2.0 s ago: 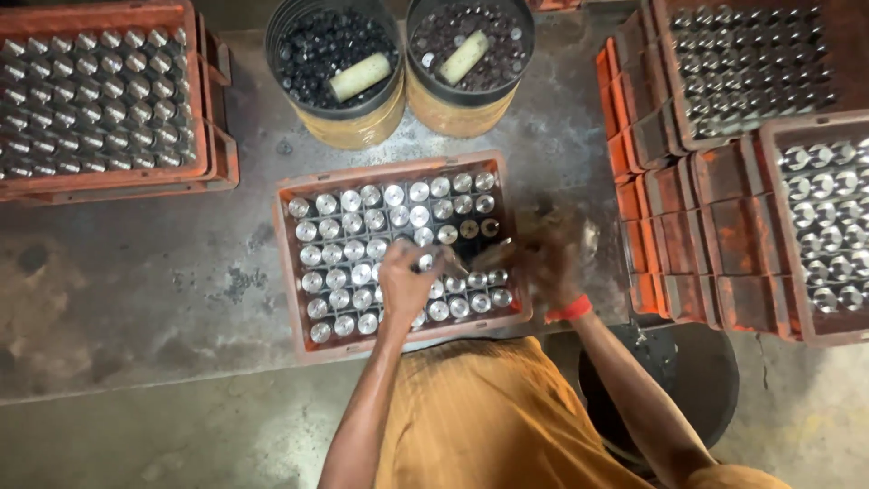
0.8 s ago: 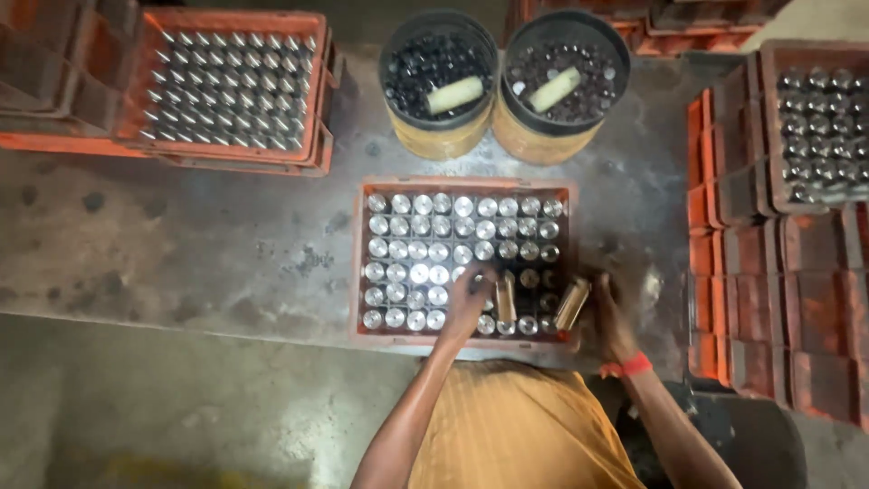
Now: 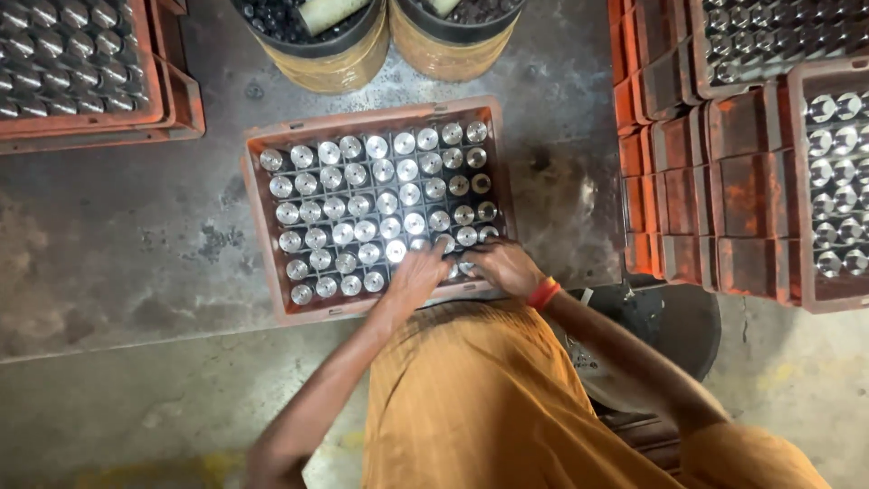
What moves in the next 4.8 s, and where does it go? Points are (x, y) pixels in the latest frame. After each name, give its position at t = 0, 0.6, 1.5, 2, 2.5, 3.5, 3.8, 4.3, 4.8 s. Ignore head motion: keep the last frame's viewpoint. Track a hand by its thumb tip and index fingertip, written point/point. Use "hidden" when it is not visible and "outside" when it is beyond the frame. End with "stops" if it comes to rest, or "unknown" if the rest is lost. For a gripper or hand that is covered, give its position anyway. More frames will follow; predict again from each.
shiny metal cylinder: hidden hidden hidden hidden hidden (458, 176) (469, 205) hidden hidden
shiny metal cylinder: hidden hidden hidden hidden hidden (527, 226) (477, 231) (491, 244) hidden
left hand: (439, 267)/(439, 264) (461, 275)/(450, 253) (488, 209)/(492, 205) (480, 194)/(481, 181) (496, 239)/(504, 219) (443, 151)/(454, 152) (477, 197)/(478, 182) (467, 188)/(472, 176) (479, 171)/(467, 138)
right hand: (471, 274)/(465, 260) (490, 267)/(489, 247) (484, 255)/(468, 239) (526, 219)/(516, 202) (497, 277)/(492, 258) (502, 242)/(522, 207) (469, 246)/(487, 220) (486, 246)/(488, 229) (477, 201)/(478, 188)

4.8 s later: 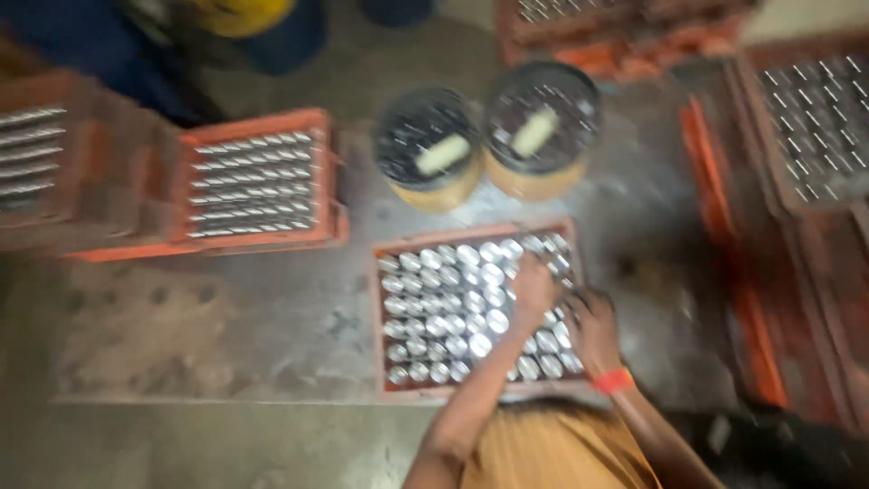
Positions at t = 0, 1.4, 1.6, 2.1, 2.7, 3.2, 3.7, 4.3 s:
left hand: (565, 279)/(553, 249) (426, 280)/(418, 272) (411, 293)/(388, 296) (417, 296)/(396, 289) (418, 300)/(399, 298) (415, 294)/(400, 298) (407, 297)/(399, 298) (397, 303)/(391, 309)
right hand: (563, 306)/(564, 294) outside (826, 231)/outside (624, 195)/(688, 140) outside (546, 141)/(548, 133) (539, 149)/(531, 135) (544, 138)/(549, 137)

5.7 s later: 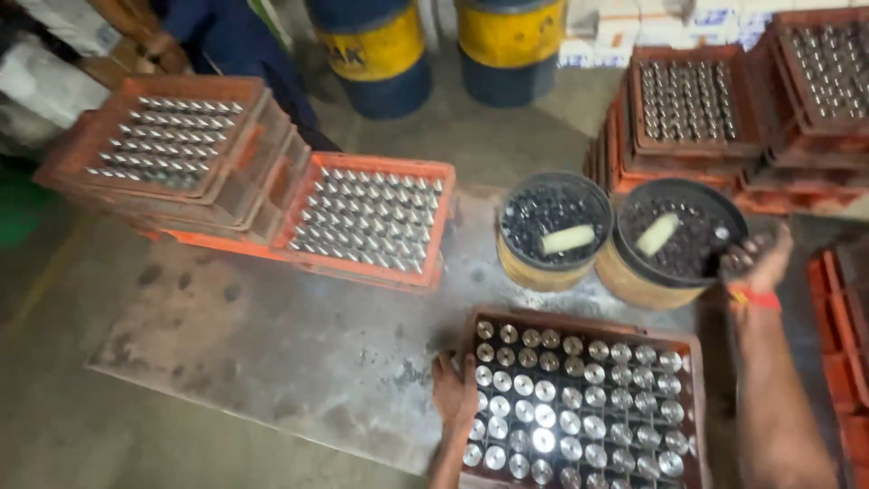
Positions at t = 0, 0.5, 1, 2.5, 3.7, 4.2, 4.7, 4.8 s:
handful of small dark caps: (741, 257) (552, 434) (535, 455) outside (524, 483) (481, 480) outside (509, 488)
left hand: (470, 357)/(452, 352) (553, 416)/(571, 419) (534, 434)/(548, 439) (496, 470)/(508, 457) (509, 451)/(520, 457) (463, 459)/(479, 456) (492, 463)/(506, 467) (497, 463)/(509, 462)
right hand: (790, 208)/(764, 239) (544, 411)/(544, 403) (530, 457)/(531, 458) outside/(506, 475) (535, 478)/(532, 458) (532, 471)/(528, 460) (561, 488)/(560, 479) (550, 481)/(555, 473)

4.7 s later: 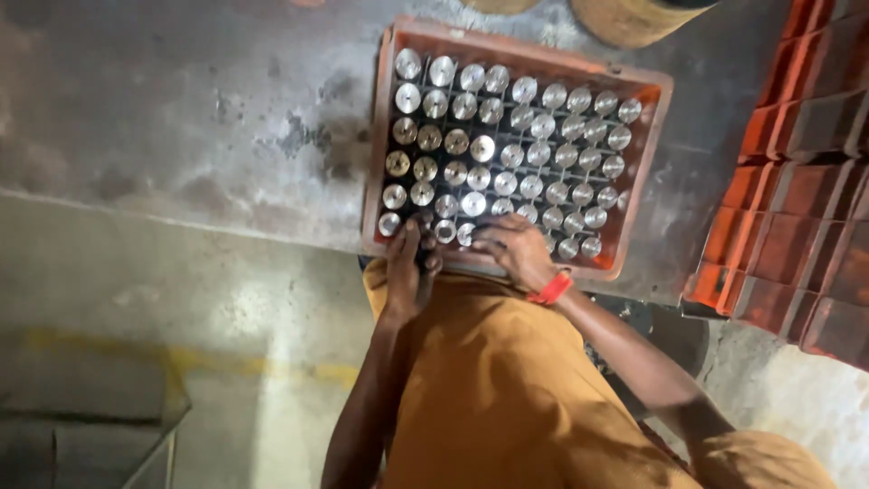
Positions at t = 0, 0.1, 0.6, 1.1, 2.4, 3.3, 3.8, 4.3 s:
handful of small dark caps: (425, 250) (427, 247) (465, 239) (454, 251) (505, 258) (524, 257) (487, 251) (526, 269)
left hand: (410, 226)/(424, 228) (414, 225)/(428, 223) (471, 223)/(472, 207) (451, 220)/(459, 226) (520, 230)/(520, 218) (533, 231)/(536, 221) (488, 225)/(501, 231) (542, 245)/(541, 253)
right hand: (478, 243)/(478, 235) (467, 237)/(472, 230) (480, 236)/(479, 220) (488, 237)/(491, 232) (513, 250)/(514, 232) (534, 250)/(533, 232) (554, 257)/(557, 252) (548, 258)/(546, 236)

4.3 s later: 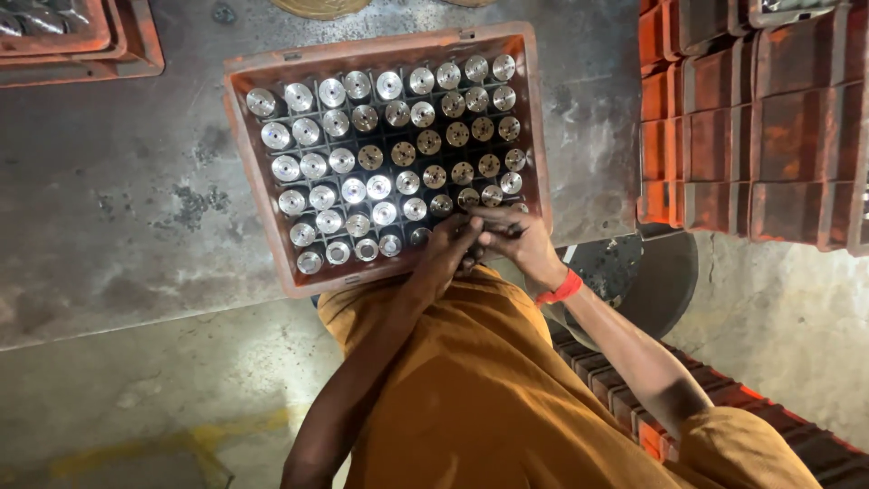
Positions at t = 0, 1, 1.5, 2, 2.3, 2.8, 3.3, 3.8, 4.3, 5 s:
handful of small dark caps: (468, 250) (410, 272) (281, 293) (331, 264) (300, 252) (339, 252) (319, 256) (347, 231) (321, 233) hidden
left hand: (473, 222)/(480, 228) (409, 241)/(416, 229) (257, 274)/(275, 269) (334, 253)/(345, 231) (260, 236)/(303, 211) (277, 238)/(348, 208) (250, 243)/(317, 200) (268, 216)/(354, 173) (243, 228)/(321, 179) (276, 222)/(358, 172)
right hand: (482, 233)/(475, 211) (423, 266)/(416, 251) (329, 244)/(328, 236) (348, 257)/(345, 246) (358, 230)/(356, 219) (349, 239)/(337, 214) (376, 224)/(380, 214) (368, 257)/(352, 244) (404, 221)/(404, 214) (395, 214)/(394, 200)

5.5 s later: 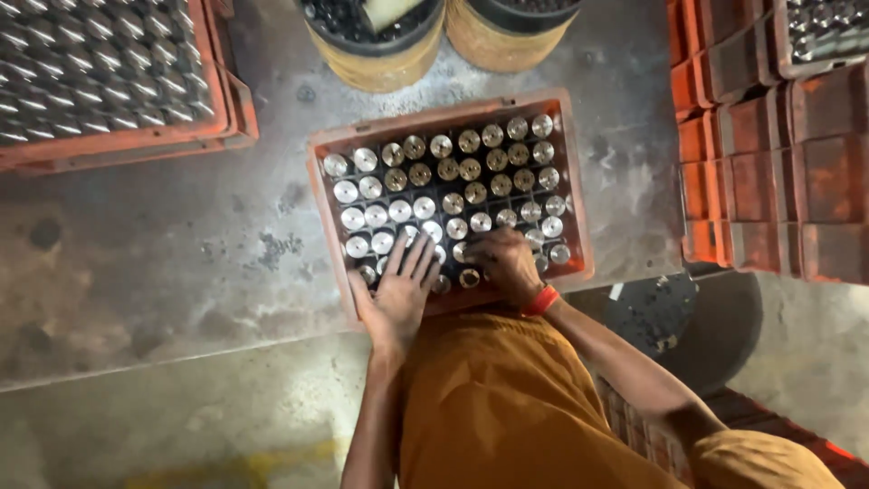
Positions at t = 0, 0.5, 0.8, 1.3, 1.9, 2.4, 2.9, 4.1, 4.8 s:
handful of small dark caps: hidden hidden hidden hidden outside (493, 232) (444, 290) (464, 255) (465, 259)
left hand: (346, 270)/(409, 234) (334, 222)/(301, 224) (332, 222)/(307, 226) (327, 226)/(306, 233) (327, 226)/(310, 231) (371, 267)/(357, 241) (431, 255)/(449, 248) (435, 239)/(468, 217) (456, 237)/(473, 226)
right hand: (472, 255)/(470, 250) (472, 169)/(471, 161) outside outside outside (499, 206)/(492, 219) (431, 287)/(430, 281) (488, 276)/(487, 252) (520, 248)/(518, 241)

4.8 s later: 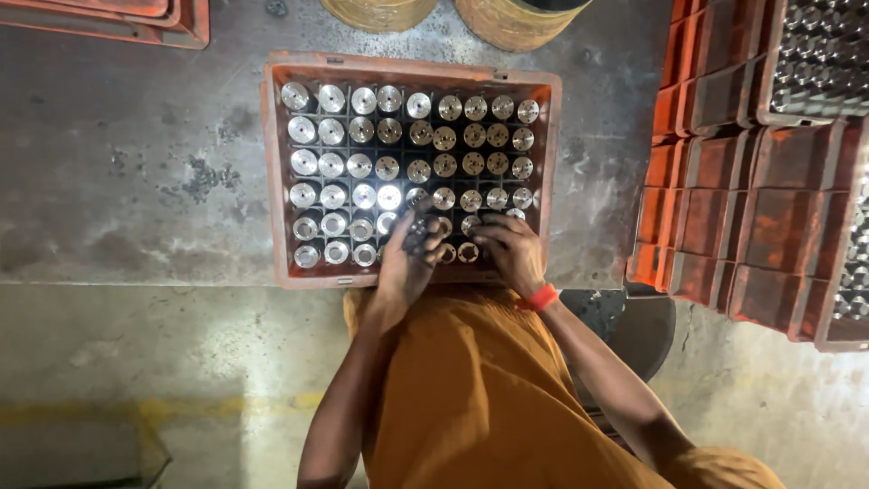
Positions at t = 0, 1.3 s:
handful of small dark caps: (418, 234) (443, 243)
left hand: (414, 209)/(433, 202) (445, 223)/(457, 218)
right hand: (477, 235)/(476, 227) (495, 215)/(496, 206)

